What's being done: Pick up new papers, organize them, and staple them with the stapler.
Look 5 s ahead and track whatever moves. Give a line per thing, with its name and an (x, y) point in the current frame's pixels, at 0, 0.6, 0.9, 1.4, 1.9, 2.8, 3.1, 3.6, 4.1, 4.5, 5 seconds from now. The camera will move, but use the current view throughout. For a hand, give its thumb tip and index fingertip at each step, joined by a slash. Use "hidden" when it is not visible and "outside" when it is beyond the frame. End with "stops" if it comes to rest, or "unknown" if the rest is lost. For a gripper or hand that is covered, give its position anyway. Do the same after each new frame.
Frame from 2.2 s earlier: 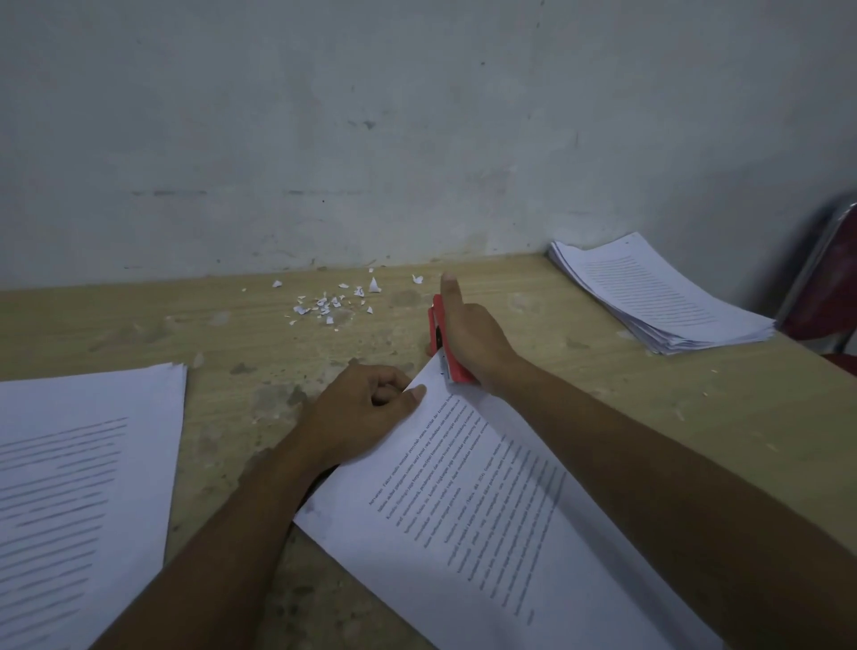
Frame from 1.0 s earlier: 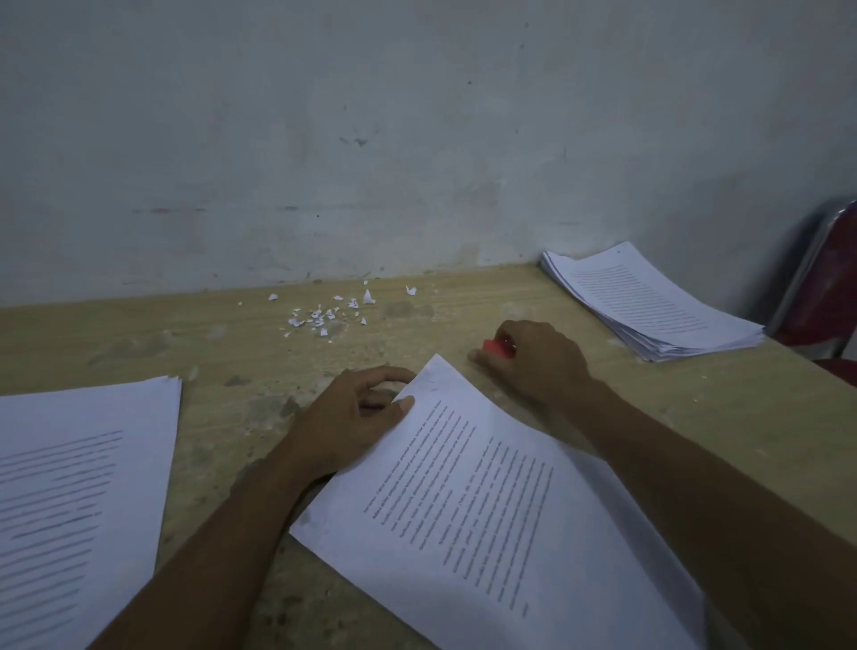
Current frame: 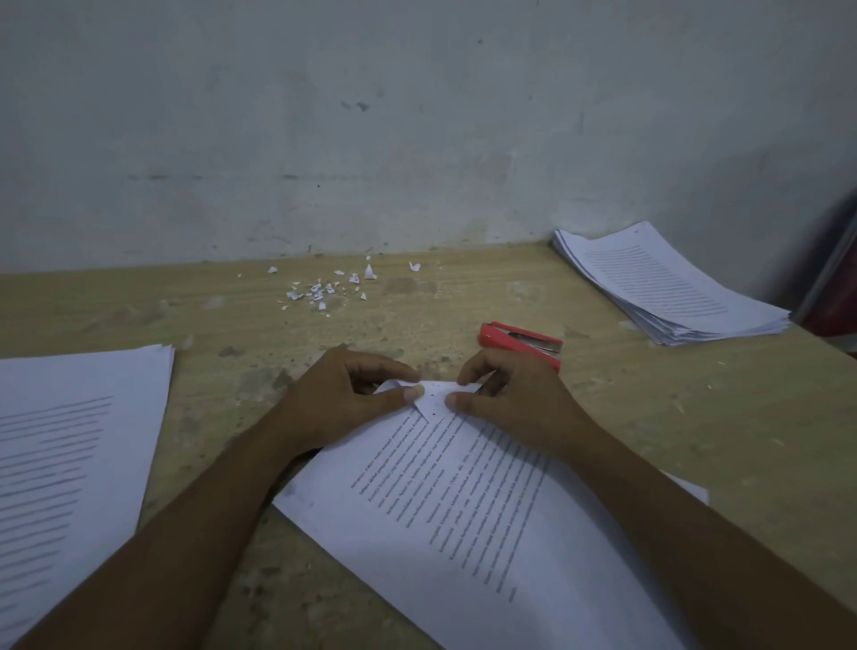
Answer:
red stapler: (521, 346) (521, 346) (521, 346) (512, 343) (493, 318) (458, 371) (452, 378) (451, 379) (442, 365) (453, 362) (508, 336)
paper set with two short paragraphs: (479, 516) (480, 517) (479, 515) (482, 510) (483, 503) (482, 493) (481, 492) (482, 482) (483, 476) (486, 471) (482, 502)
left hand: (414, 388)/(420, 376) (414, 391)/(417, 378) (421, 386)/(424, 367) (420, 344)/(423, 380) (412, 348)/(412, 379) (408, 339)/(413, 372) (408, 342)/(411, 375) (410, 341)/(413, 373) (411, 336)/(405, 366) (407, 333)/(421, 356) (419, 348)/(429, 373)
right hand: (450, 402)/(461, 384) (450, 401)/(462, 385) (451, 370)/(454, 374) (498, 355)/(509, 328) (495, 314)/(487, 313) (442, 372)/(455, 386) (440, 369)/(449, 396) (442, 365)/(442, 399) (429, 362)/(440, 386) (442, 343)/(449, 381) (501, 336)/(504, 336)

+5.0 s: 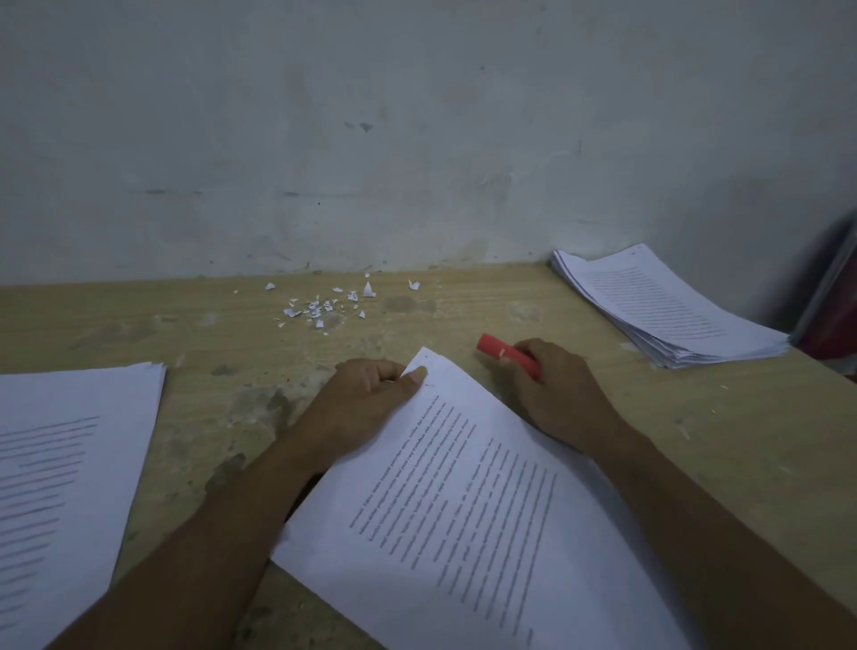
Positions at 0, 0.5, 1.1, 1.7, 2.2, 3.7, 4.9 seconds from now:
red stapler: (510, 358) (500, 359) (497, 357) (497, 357) (497, 357) (486, 325) (406, 323)
paper set with two short paragraphs: (485, 533) (485, 538) (487, 537) (478, 531) (467, 505) (492, 523) (492, 529)
left hand: (420, 369)/(430, 396) (425, 371)/(430, 400) (425, 373)/(426, 407) (413, 362)/(423, 391) (412, 355)/(387, 382) (420, 381)/(419, 390) (420, 389)/(414, 388)
right hand: (504, 358)/(505, 358) (490, 353)/(492, 341) (430, 396)/(437, 401) (464, 327)/(460, 334) (381, 279)/(390, 285) (480, 284)/(472, 326) (410, 287)/(398, 334)

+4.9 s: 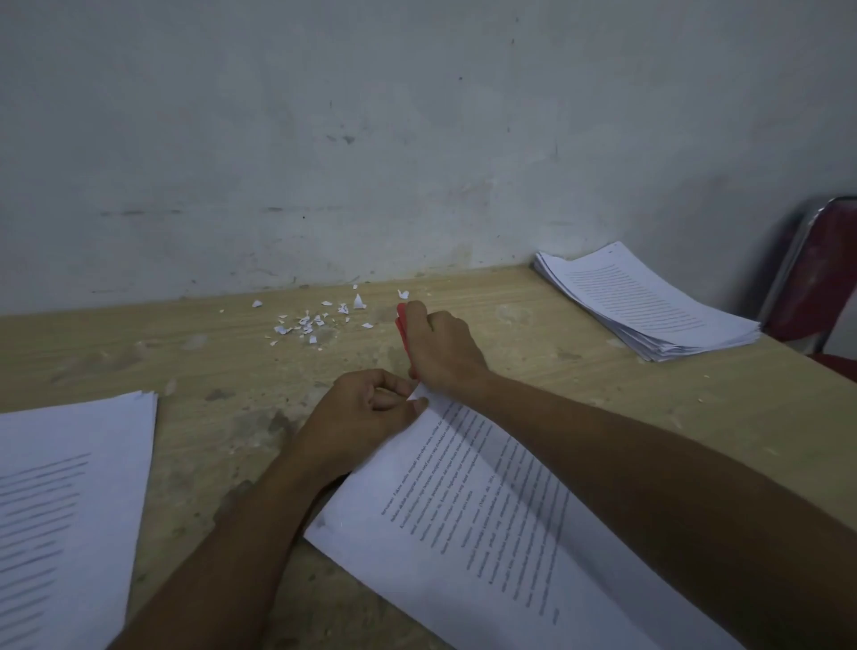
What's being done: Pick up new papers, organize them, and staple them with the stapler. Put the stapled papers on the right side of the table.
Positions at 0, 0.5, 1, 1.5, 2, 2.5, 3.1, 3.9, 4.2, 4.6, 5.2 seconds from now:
red stapler: (406, 335) (445, 312) (476, 332) (491, 338) stops
paper set with two short paragraphs: (509, 533) (515, 520) (512, 514) (524, 494) (626, 387) (686, 268) (645, 300) (632, 293) stops
paper set with a full page of text: (56, 525) (56, 525) (56, 525) (56, 525) (56, 525) (56, 525) (56, 525) (56, 525) (56, 525) (56, 525) outside
left hand: (424, 400)/(417, 399) (423, 400)/(412, 400) (420, 394)/(428, 394) (433, 362)/(434, 355) (523, 277)/(514, 288) (663, 307)/(652, 323) (628, 314)/(622, 325) (587, 312)/(571, 315) (482, 348)/(473, 357) (91, 451)/(119, 428) outside
right hand: (406, 298)/(397, 345) (443, 282)/(448, 327) (465, 337)/(485, 327) (553, 345)/(541, 360) (714, 348)/(700, 356) (747, 273)/(734, 276) (684, 289)/(691, 285) (656, 297)/(652, 295) (525, 326)/(527, 327) (219, 421)/(229, 442) (16, 501)/(73, 486)

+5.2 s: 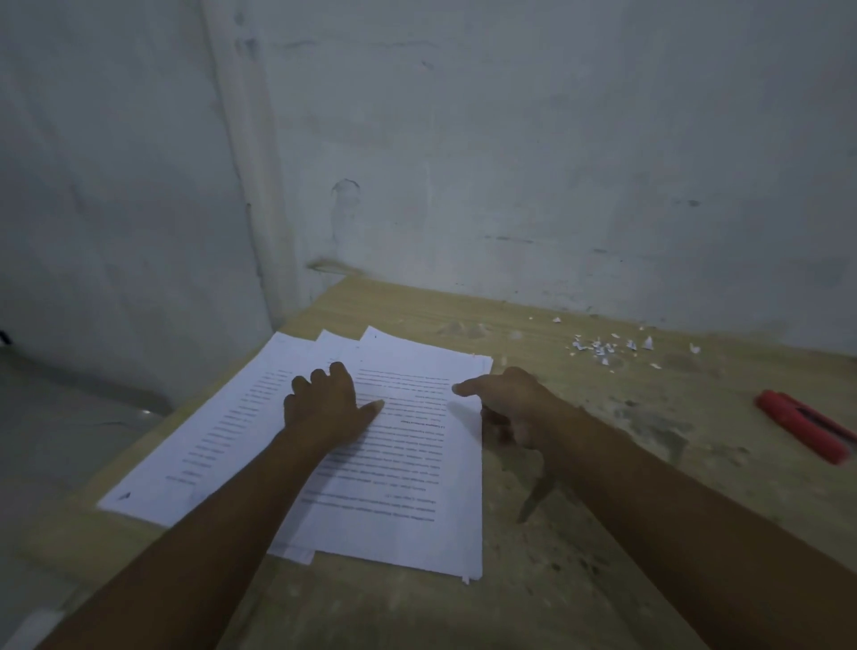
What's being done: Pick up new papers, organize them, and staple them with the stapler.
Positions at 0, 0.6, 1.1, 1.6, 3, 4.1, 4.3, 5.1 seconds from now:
red stapler: (807, 425) (807, 425) (807, 425) hidden hidden (777, 405) (767, 398) (711, 390)
paper set with a full page of text: (394, 446) (424, 430) (499, 401) (670, 390) (785, 522) (772, 606) stops
left hand: (384, 399)/(331, 367) (391, 376)/(333, 366) (456, 335)/(464, 336) (641, 321)/(645, 313) (672, 320)/(693, 369) (687, 419)/(658, 445) (687, 416)/(657, 443) (691, 414)/(660, 443)
right hand: (456, 394)/(476, 398) (494, 377)/(495, 368) (582, 364)/(566, 363) (791, 380)/(769, 345) outside (759, 392)/(799, 398) (752, 385)/(786, 395) (732, 332)/(694, 394)

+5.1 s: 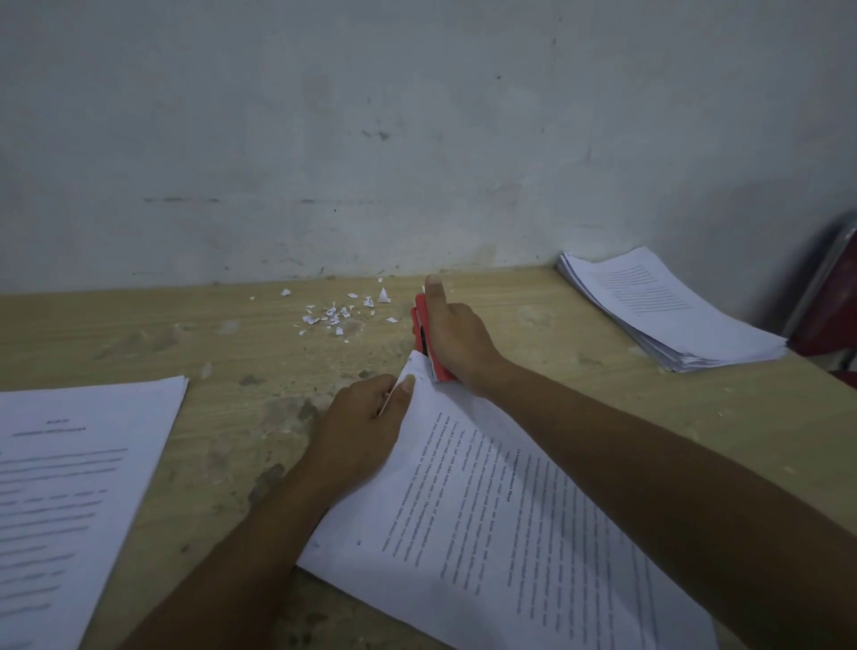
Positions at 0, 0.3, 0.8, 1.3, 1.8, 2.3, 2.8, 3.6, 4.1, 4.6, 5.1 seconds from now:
red stapler: (428, 339) (421, 339) (417, 329) (473, 302) (488, 320) (507, 333) stops
paper set with a full page of text: (509, 523) (511, 522) (513, 519) (514, 516) (511, 517) (510, 517) (538, 492) (672, 328) (696, 311) (662, 316) (672, 310)
left hand: (407, 376)/(389, 415) (408, 375)/(391, 412) (408, 377)/(394, 412) (414, 388)/(416, 406) (426, 398)/(425, 386) (431, 395)/(428, 386) (458, 354)/(449, 361) (659, 358)/(651, 360) (678, 322)/(660, 328) (658, 319)/(634, 308) (669, 317)/(651, 323)
right hand: (429, 276)/(416, 347) (428, 276)/(414, 345) (428, 277)/(414, 346) (468, 297)/(483, 328) (476, 316)/(496, 323) (500, 337)/(493, 376) (619, 419)/(613, 433) (763, 321)/(740, 326) (771, 299)/(756, 310) (720, 301)/(724, 296) (748, 366)/(727, 326)

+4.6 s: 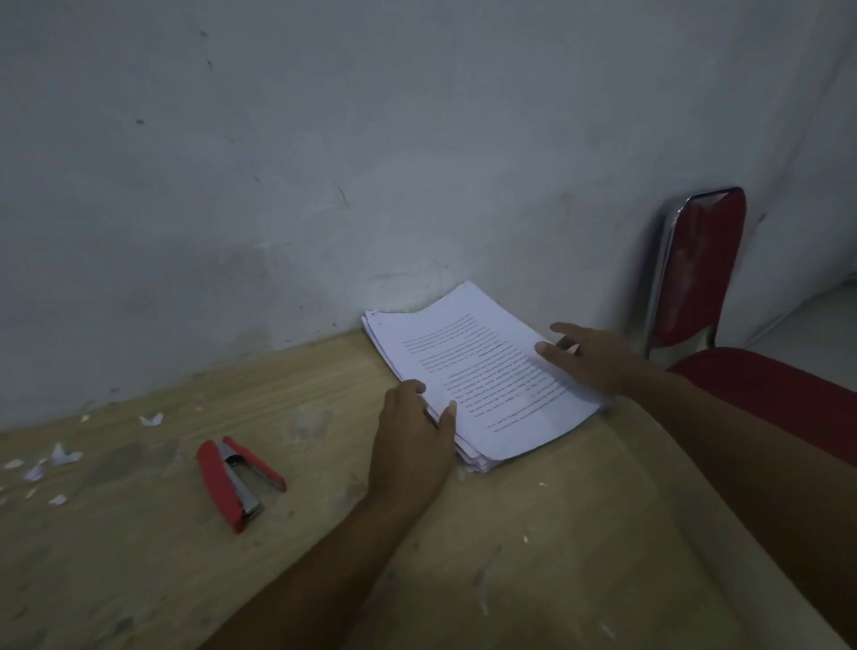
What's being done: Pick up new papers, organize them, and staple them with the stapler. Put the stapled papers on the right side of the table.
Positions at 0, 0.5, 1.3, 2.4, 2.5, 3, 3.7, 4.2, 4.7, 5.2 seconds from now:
paper set with a full page of text: (482, 373) (481, 371) (435, 378) stops
paper set with a chapter heading: outside outside outside outside outside outside outside outside (1, 551) (48, 558)
left hand: (452, 399)/(428, 385) (457, 399)/(449, 403) (414, 460)/(408, 448) unknown
right hand: (536, 346)/(548, 331) (562, 442)/(551, 373) (530, 425)/(542, 376) outside outside unknown

